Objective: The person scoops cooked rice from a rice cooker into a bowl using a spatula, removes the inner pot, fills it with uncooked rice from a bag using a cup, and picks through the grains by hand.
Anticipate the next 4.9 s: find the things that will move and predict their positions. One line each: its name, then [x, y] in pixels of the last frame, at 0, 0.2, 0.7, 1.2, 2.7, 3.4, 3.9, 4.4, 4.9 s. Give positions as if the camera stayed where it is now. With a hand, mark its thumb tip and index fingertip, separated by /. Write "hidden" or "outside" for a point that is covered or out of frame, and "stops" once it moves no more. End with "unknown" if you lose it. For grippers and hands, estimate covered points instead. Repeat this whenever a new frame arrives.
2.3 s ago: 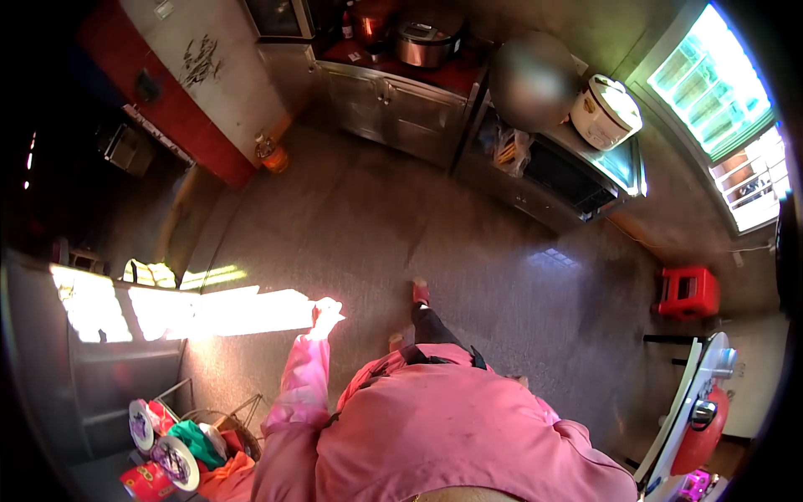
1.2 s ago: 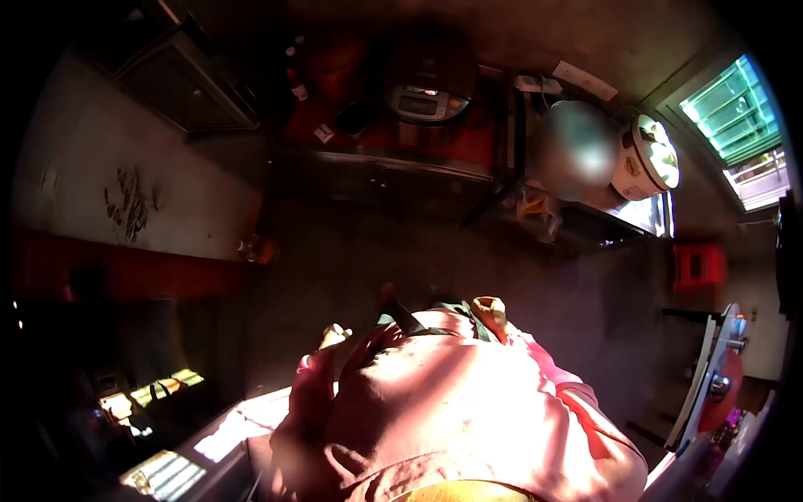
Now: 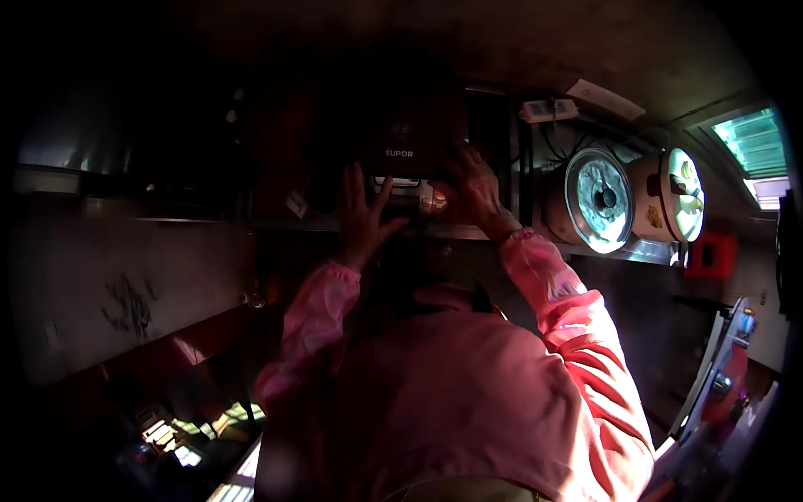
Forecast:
black rice cooker lid: [404, 125] [400, 114] [396, 42] [406, 20] stops
glass cabinet door: [146, 213] [146, 213] [146, 213] [146, 213] [124, 221] [114, 281] stops
small steel bowl: hidden hidden hidden hidden [147, 176] [147, 176] [139, 186] [148, 268] [224, 264]
left hand: [403, 217]/[391, 176] [403, 220]/[391, 184] [387, 222]/[381, 188] [352, 142]/[347, 128] [184, 216]/[181, 214] [147, 203]/[146, 207] [133, 201]/[136, 197] [146, 284]/[136, 278] [228, 275]/[230, 273]
right hand: [440, 179]/[445, 150] [442, 173]/[445, 145] [469, 34]/[479, 24] [465, 132]/[467, 126] [450, 153]/[452, 141] [440, 154]/[450, 149] [447, 154]/[459, 153] [446, 154]/[456, 153] [434, 137]/[442, 122]

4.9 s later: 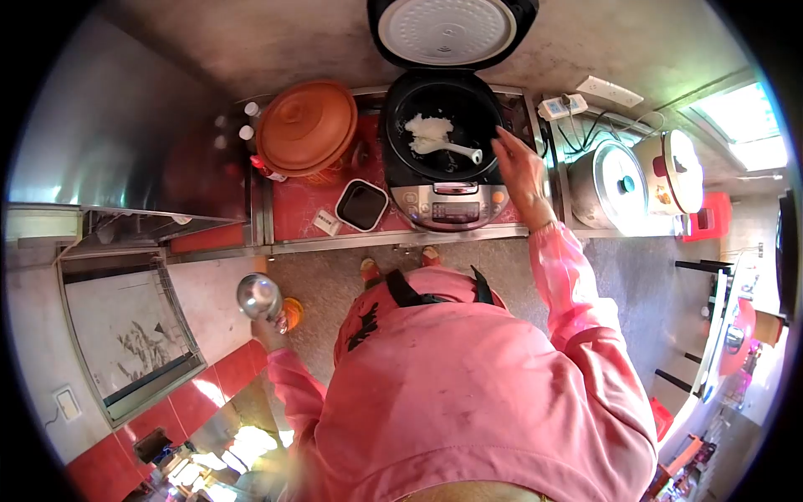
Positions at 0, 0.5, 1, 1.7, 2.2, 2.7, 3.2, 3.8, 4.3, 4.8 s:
small steel bowl: [258, 296] [310, 281] [301, 250] [352, 156] [380, 119] [377, 122] [379, 127] [371, 131] [371, 125] [392, 123]
white rice paddle: [442, 147] [437, 144] [475, 118] [457, 125] [446, 132] [431, 128] [427, 135] [441, 118] [468, 130] [446, 101]
clump of cooked white rice: [429, 128] [429, 128] [429, 128] [428, 127] [428, 125] [422, 116] [428, 106] [445, 82] [474, 73] [463, 80]
left hand: [263, 308]/[264, 305] [308, 294]/[307, 289] [292, 257]/[293, 253] [340, 156]/[347, 151] [372, 126]/[376, 121] [373, 131]/[377, 127] [374, 134]/[378, 131] [362, 133]/[365, 129] [348, 119]/[353, 120] [364, 115]/[371, 115]
right hand: [498, 144]/[502, 129] [455, 149]/[454, 148] [492, 123]/[488, 121] [471, 131]/[470, 126] [458, 141]/[459, 141] [448, 136]/[444, 136] [445, 140]/[439, 138] [460, 130]/[453, 128] [495, 148]/[487, 142] [471, 113]/[464, 106]

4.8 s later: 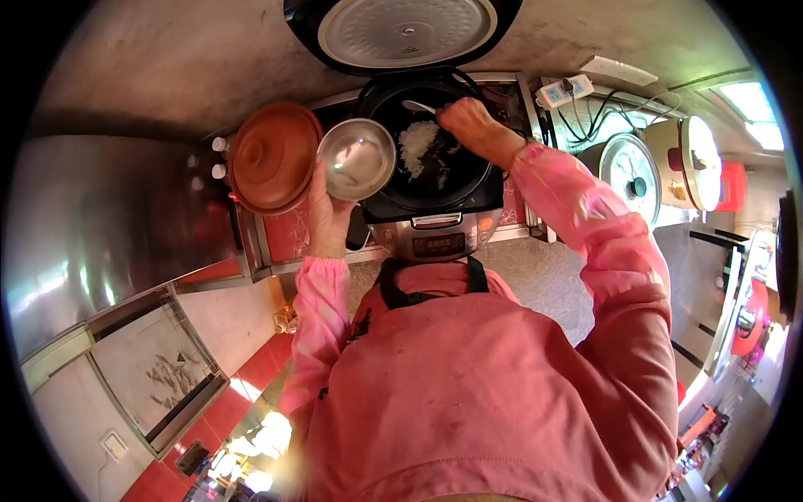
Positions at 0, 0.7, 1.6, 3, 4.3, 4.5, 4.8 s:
small steel bowl: [355, 159] [356, 148] [357, 150] [360, 151] [322, 174] [365, 161] [403, 157]
white rice paddle: [422, 108] [412, 120] [431, 121] [438, 166] [444, 149] [455, 141] [439, 125]
clump of cooked white rice: [417, 144] [417, 144] [417, 144] [388, 180] [478, 139] [536, 146] [431, 167]
left hand: [319, 161]/[332, 151] [321, 148]/[338, 141] [320, 152]/[337, 143] [319, 158]/[341, 145] [283, 177]/[293, 170] [332, 155]/[340, 155] [357, 149]/[376, 148]
right hand: [451, 121]/[442, 114] [444, 132]/[442, 132] [453, 129]/[449, 128] [455, 162]/[460, 165] [475, 162]/[465, 158] [495, 167]/[482, 155] [497, 174]/[489, 155]

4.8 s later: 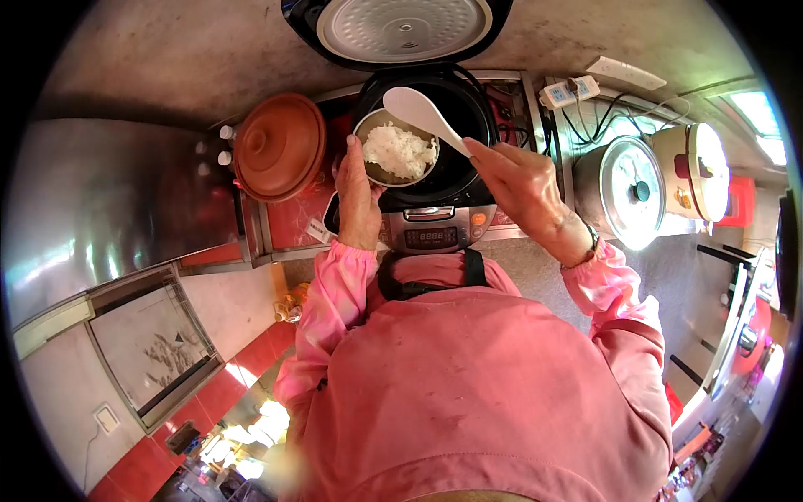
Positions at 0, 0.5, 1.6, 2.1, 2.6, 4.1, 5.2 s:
small steel bowl: [395, 148] [338, 149] [352, 137] [330, 145] [382, 149] [362, 146] hidden
white rice paddle: [424, 115] [430, 142] [405, 159] [417, 134] [401, 126] [410, 164] [412, 134]
clump of cooked white rice: [399, 151] [342, 151] [357, 141] [329, 146] [384, 156] [364, 149] hidden
left hand: [349, 138]/[370, 139] [295, 157]/[313, 147] [312, 140]/[336, 130] [289, 148]/[314, 136] [333, 142]/[353, 137] [321, 147]/[338, 141] unknown
right hand: [482, 165]/[474, 146] [454, 150]/[455, 149] [427, 158]/[425, 164] [452, 142]/[445, 143] [474, 173]/[459, 147] [431, 162]/[433, 169] [438, 146]/[438, 145]

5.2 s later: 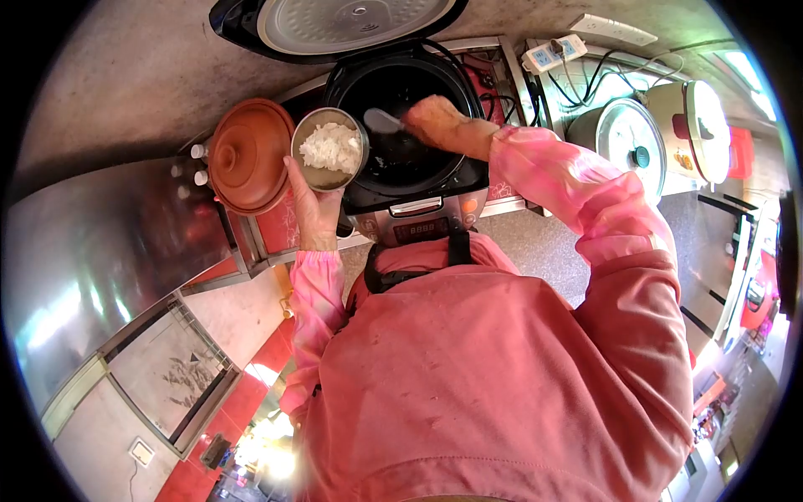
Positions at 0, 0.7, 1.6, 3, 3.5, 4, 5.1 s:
small steel bowl: hidden [326, 150] [327, 150] [327, 151] [302, 163] [306, 179] [303, 213]
white rice paddle: [386, 122] [380, 151] [389, 152] [390, 156] [391, 131] [387, 124] [367, 138]
clump of cooked white rice: hidden [327, 149] [329, 149] [329, 150] [299, 160] [310, 179] [306, 212]
right hand: [417, 131]/[417, 130] [417, 152]/[411, 152] [413, 153]/[411, 156] [410, 149]/[407, 152] [429, 131]/[420, 132] [422, 137]/[416, 131] [416, 153]/[403, 145]

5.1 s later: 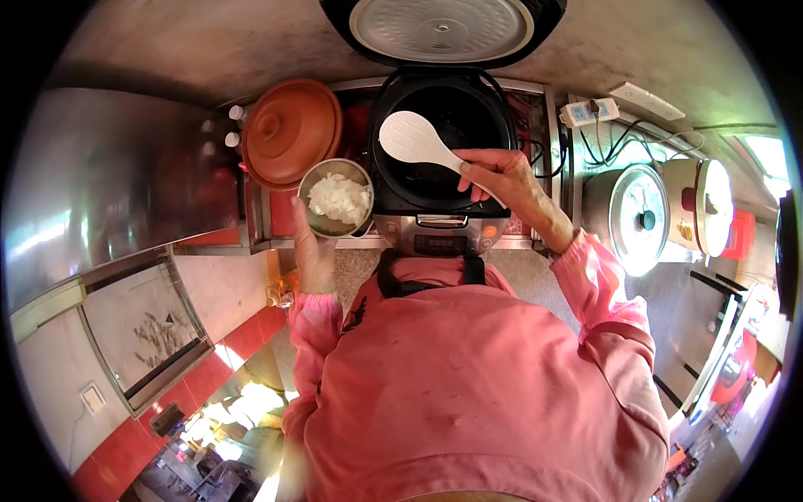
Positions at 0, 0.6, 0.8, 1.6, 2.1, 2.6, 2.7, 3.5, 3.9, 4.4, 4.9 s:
small steel bowl: [335, 198] [330, 207] [322, 213] [322, 206] [326, 206] [336, 203] [334, 206] [327, 204] [329, 200] [333, 201] [317, 205]
white rice paddle: [424, 143] [444, 144] [434, 162] [420, 162] [433, 148] [445, 131] [441, 131] [420, 132] [432, 127] [440, 126] [430, 144]
clump of cooked white rice: [339, 198] [334, 208] [326, 213] [326, 206] [330, 206] [339, 205] [338, 207] [331, 206] [333, 202] [336, 204] [320, 207]
left hand: [294, 201]/[314, 190] [288, 214]/[307, 202] [281, 221]/[300, 209] [283, 210]/[299, 199] [285, 210]/[304, 200] [293, 206]/[309, 196] [290, 209]/[307, 199] [285, 209]/[302, 199] [285, 203]/[304, 194] [287, 203]/[308, 192] [275, 210]/[295, 198]
right hand: [466, 168]/[454, 158] [467, 149]/[466, 148] [456, 166]/[453, 165] [441, 168]/[438, 170] [471, 157]/[462, 157] [469, 147]/[466, 142] [464, 147]/[462, 141] [438, 144]/[433, 145] [453, 146]/[446, 143] [460, 143]/[457, 141] [451, 151]/[450, 158]

